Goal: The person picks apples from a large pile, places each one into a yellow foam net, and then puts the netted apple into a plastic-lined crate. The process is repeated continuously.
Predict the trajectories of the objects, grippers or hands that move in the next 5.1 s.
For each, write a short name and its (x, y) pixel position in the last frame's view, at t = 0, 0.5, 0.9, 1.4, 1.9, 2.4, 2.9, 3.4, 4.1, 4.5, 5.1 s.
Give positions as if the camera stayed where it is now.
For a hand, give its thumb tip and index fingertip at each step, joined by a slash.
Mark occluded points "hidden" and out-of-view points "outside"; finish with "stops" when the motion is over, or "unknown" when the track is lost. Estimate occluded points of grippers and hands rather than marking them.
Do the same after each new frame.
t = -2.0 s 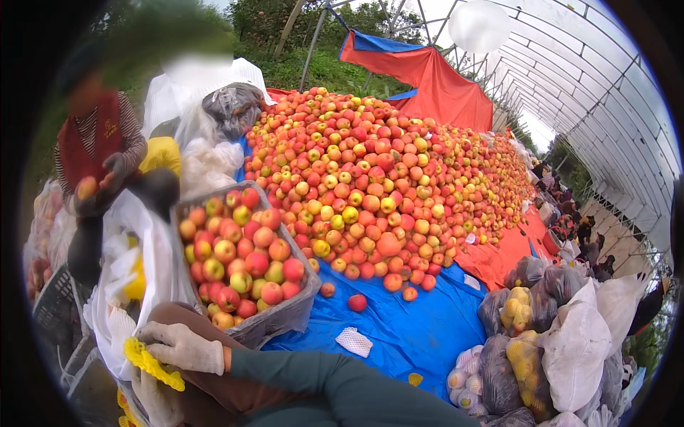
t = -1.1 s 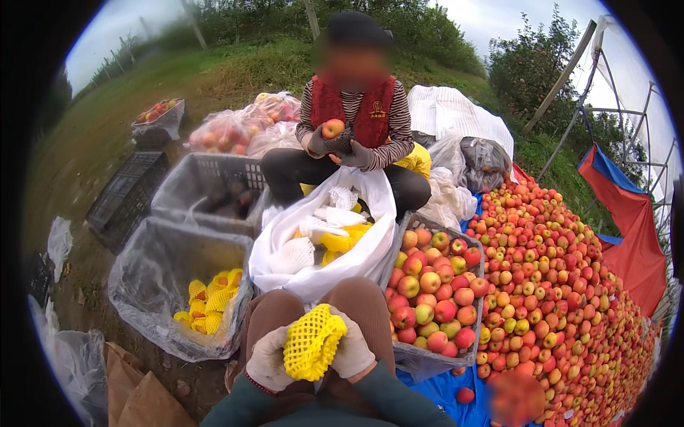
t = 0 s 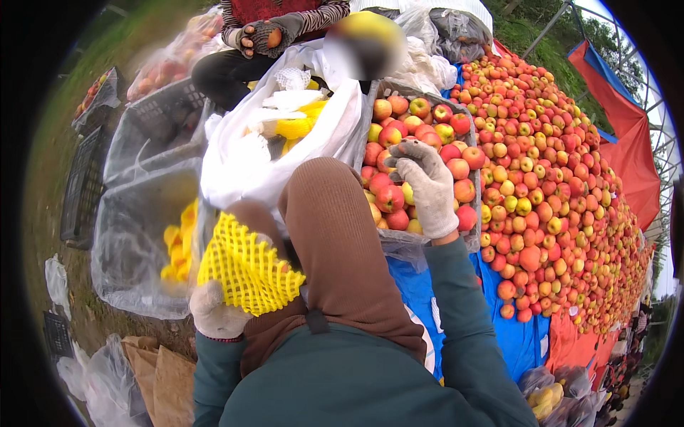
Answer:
yellow foam net: (248, 269) (253, 251) (247, 250) (263, 266) (228, 233) (192, 206) (165, 192) (186, 212) hidden hidden hidden
red apple: hidden (391, 189) (272, 241) (266, 269) (222, 239) (193, 215) (162, 196) hidden hidden hidden hidden
left hand: (211, 285)/(233, 233) (207, 240)/(243, 218) (242, 252)/(268, 215) (193, 303)/(245, 242) (228, 244)/(214, 211) (192, 216)/(189, 203) (160, 191)/(151, 189) (190, 214)/(176, 205) (180, 238)/(189, 221) (286, 278)/(302, 268) (274, 246)/(288, 241)
right hand: (403, 164)/(400, 147) (392, 204)/(390, 181) (292, 259)/(264, 233) (275, 259)/(266, 236) (252, 238)/(240, 223) (205, 186)/(195, 180) (223, 156)/(219, 144) (203, 216)/(193, 204) (361, 125)/(360, 117) (404, 149)/(400, 141) (304, 131)/(310, 123)

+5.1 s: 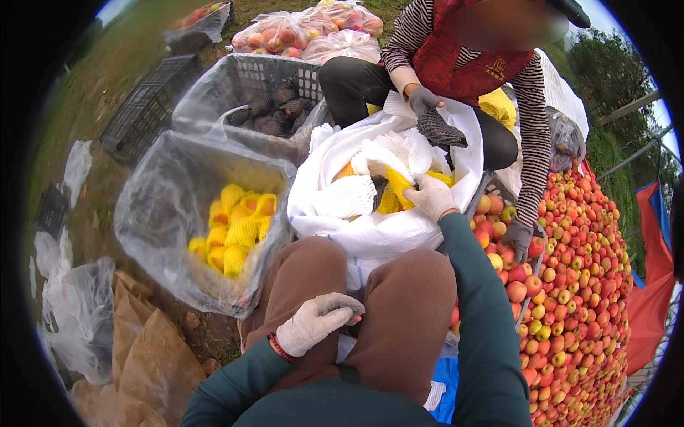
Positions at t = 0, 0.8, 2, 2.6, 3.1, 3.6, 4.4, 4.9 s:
yellow foam net: (401, 187) (388, 275) (398, 369) (391, 382) (354, 309) (401, 325) (327, 333) (292, 244)
red apple: hidden hidden (503, 367) (503, 367) (482, 337) (471, 334) (312, 360) (267, 262)
left hand: (349, 313)/(360, 309) (382, 278)/(391, 246) (350, 403)/(397, 366) (375, 401)/(405, 354) (336, 299)/(355, 276) (402, 355)/(417, 306) (282, 379)/(329, 335) (288, 260)/(275, 214)
right hand: (407, 193)/(414, 185) (400, 286)/(406, 254) (431, 312)/(410, 303) (410, 332)/(394, 324) (489, 338)/(501, 319) (458, 353)/(494, 304) (370, 323)/(366, 311) (321, 261)/(329, 251)

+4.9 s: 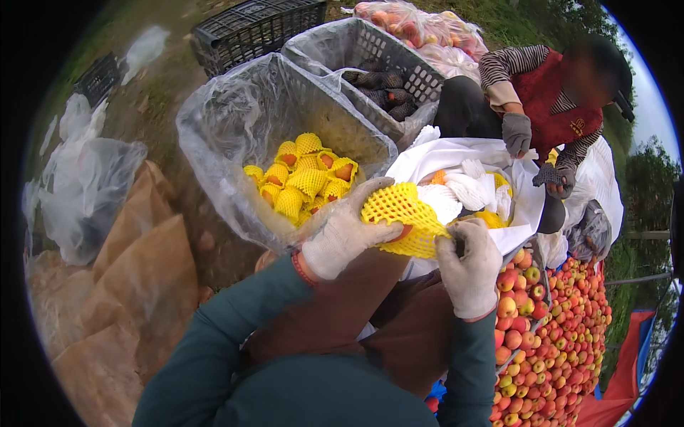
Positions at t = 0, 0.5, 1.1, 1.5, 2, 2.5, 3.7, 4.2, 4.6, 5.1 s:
yellow foam net: (404, 219) (276, 148) hidden hidden hidden hidden hidden hidden hidden hidden
red apple: (397, 224) (275, 146) hidden hidden hidden hidden hidden hidden hidden hidden
yellow foam net: hidden hidden hidden (490, 220) (540, 217) (531, 239) (470, 310) (506, 367) (451, 391) (465, 376)
left hand: (392, 231)/(393, 185) (277, 142)/(275, 128) (271, 160)/(277, 142) (359, 243)/(376, 233) (409, 264)/(424, 245) (516, 208)/(534, 178) (484, 247)/(486, 241) (466, 343)/(486, 320) (413, 396)/(446, 381) (453, 397)/(481, 347)
right hand: (427, 244)/(438, 239) (476, 251)/(481, 241) (518, 233)/(519, 226) (492, 232)/(497, 227) (522, 236)/(519, 223) (501, 244)/(500, 228) (479, 278)/(490, 261) (511, 298)/(500, 288) (455, 334)/(452, 327) (457, 340)/(453, 325)

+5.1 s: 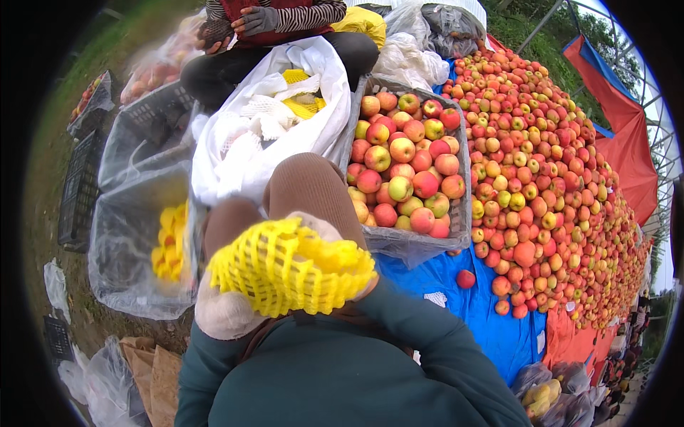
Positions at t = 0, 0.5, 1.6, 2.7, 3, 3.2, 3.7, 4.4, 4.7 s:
yellow foam net: (291, 269) (271, 230) (244, 271) (148, 231) (160, 238) (160, 233) (150, 240) stops
red-orange apple: (439, 227) (420, 215) (231, 305) (143, 234) (146, 237) (148, 238) stops
yellow foam net: hidden hidden hidden hidden hidden hidden (243, 112) (302, 111) (286, 88)
left hand: (235, 309)/(266, 230) (222, 234)/(268, 204) (208, 333)/(229, 276) (147, 225)/(145, 220) (155, 236)/(148, 233) (161, 238)/(154, 235) (166, 204)/(169, 192) (257, 238)/(272, 233) (247, 225)/(258, 218)
right hand: (292, 237)/(279, 230) (415, 223)/(422, 201) (242, 254)/(240, 245) (210, 185)/(203, 174) (200, 208)/(186, 198) (195, 208)/(184, 198) (224, 148)/(225, 141) (315, 119)/(312, 109) (305, 93)/(307, 92)

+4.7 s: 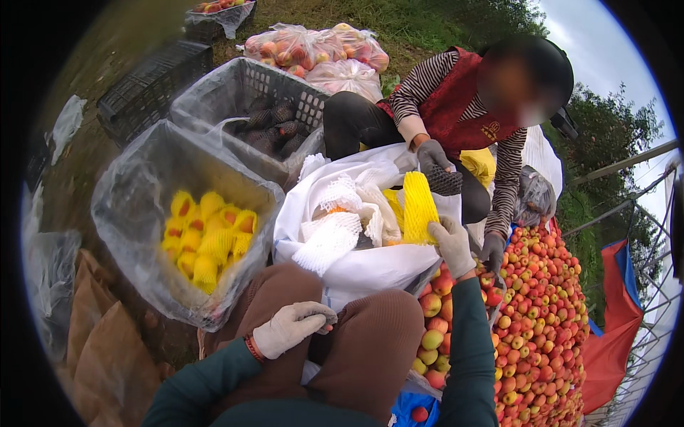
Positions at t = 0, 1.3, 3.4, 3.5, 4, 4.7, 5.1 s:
yellow foam net: (419, 208) outside (370, 359) (362, 367) (286, 293) (161, 205) (163, 227)
yellow-green apple: hidden hidden (362, 363) (356, 377) (285, 283) (167, 212) hidden
left hand: (323, 317)/(335, 316) (334, 366)/(338, 369) (307, 396)/(365, 353) (294, 411)/(351, 365) (285, 295)/(283, 248) (168, 204)/(165, 194) (158, 254)/(157, 235)
right hand: (431, 227)/(428, 223) (404, 359)/(397, 361) (333, 351)/(345, 322) (335, 358)/(333, 333) (327, 324)/(338, 322) (315, 285)/(316, 275) (323, 270)/(324, 259)

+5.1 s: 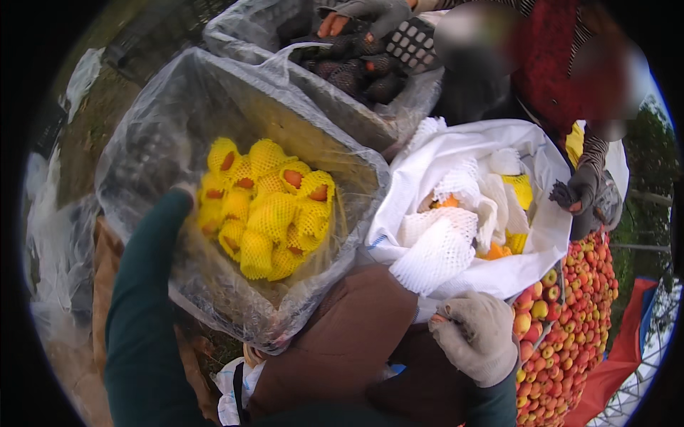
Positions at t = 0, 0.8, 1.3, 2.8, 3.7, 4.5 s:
yellow foam net: hidden hidden hidden outside (405, 422) outside
left hand: (196, 212)/(195, 187) (404, 383)/(417, 372) (401, 355)/(411, 346) outside (413, 416)/(432, 394) (358, 395)/(374, 375)
right hand: (443, 321)/(452, 314) (496, 239)/(501, 230) (503, 235)/(505, 226) outside (425, 411)/(431, 401) outside

